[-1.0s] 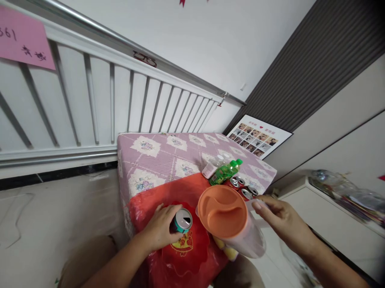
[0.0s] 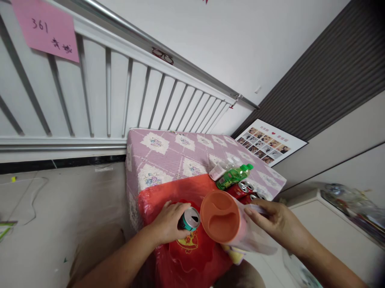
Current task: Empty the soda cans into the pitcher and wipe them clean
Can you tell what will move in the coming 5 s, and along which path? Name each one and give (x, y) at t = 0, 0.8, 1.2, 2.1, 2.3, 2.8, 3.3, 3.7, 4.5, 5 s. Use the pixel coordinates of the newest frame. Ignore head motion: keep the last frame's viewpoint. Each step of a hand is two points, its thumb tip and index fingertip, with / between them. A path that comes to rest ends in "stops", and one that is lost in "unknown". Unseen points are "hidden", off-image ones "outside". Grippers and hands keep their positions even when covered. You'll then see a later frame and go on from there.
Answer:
right hand: (243, 208)/(253, 220) (236, 207)/(247, 218) (234, 207)/(251, 219) (236, 207)/(248, 218) stops

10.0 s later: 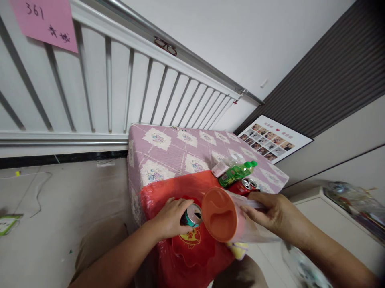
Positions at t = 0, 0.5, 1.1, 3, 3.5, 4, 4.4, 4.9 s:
clear pitcher with orange lid: (237, 217) (237, 217) (236, 217) hidden (198, 163) (194, 166) stops
yellow cloth with purple trim: (239, 250) (239, 250) (239, 250) (239, 250) (239, 250) (239, 250) (241, 234) (235, 225)

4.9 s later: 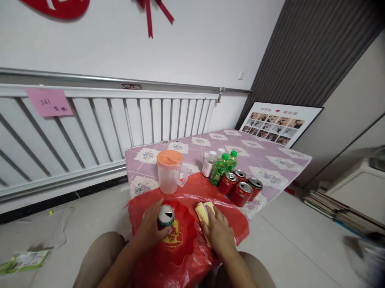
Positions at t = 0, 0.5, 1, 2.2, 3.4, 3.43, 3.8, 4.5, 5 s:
yellow cloth with purple trim: (205, 216) (207, 217) (208, 227) (186, 232) (187, 242) (187, 242) stops
right hand: (205, 220)/(206, 206) (209, 221)/(209, 207) (210, 214)/(213, 197) (187, 225)/(187, 201) (188, 232)/(181, 210) stops

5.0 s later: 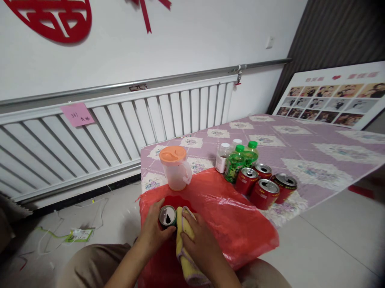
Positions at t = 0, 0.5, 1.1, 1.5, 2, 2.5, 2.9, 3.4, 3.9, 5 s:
left hand: (170, 226)/(166, 200) (166, 228)/(172, 199) (168, 227)/(172, 199) (170, 226)/(167, 199) (164, 227)/(166, 200) (163, 228)/(167, 199) (167, 226)/(164, 200) (162, 227)/(168, 199) (167, 226)/(168, 199) (163, 229)/(170, 200)

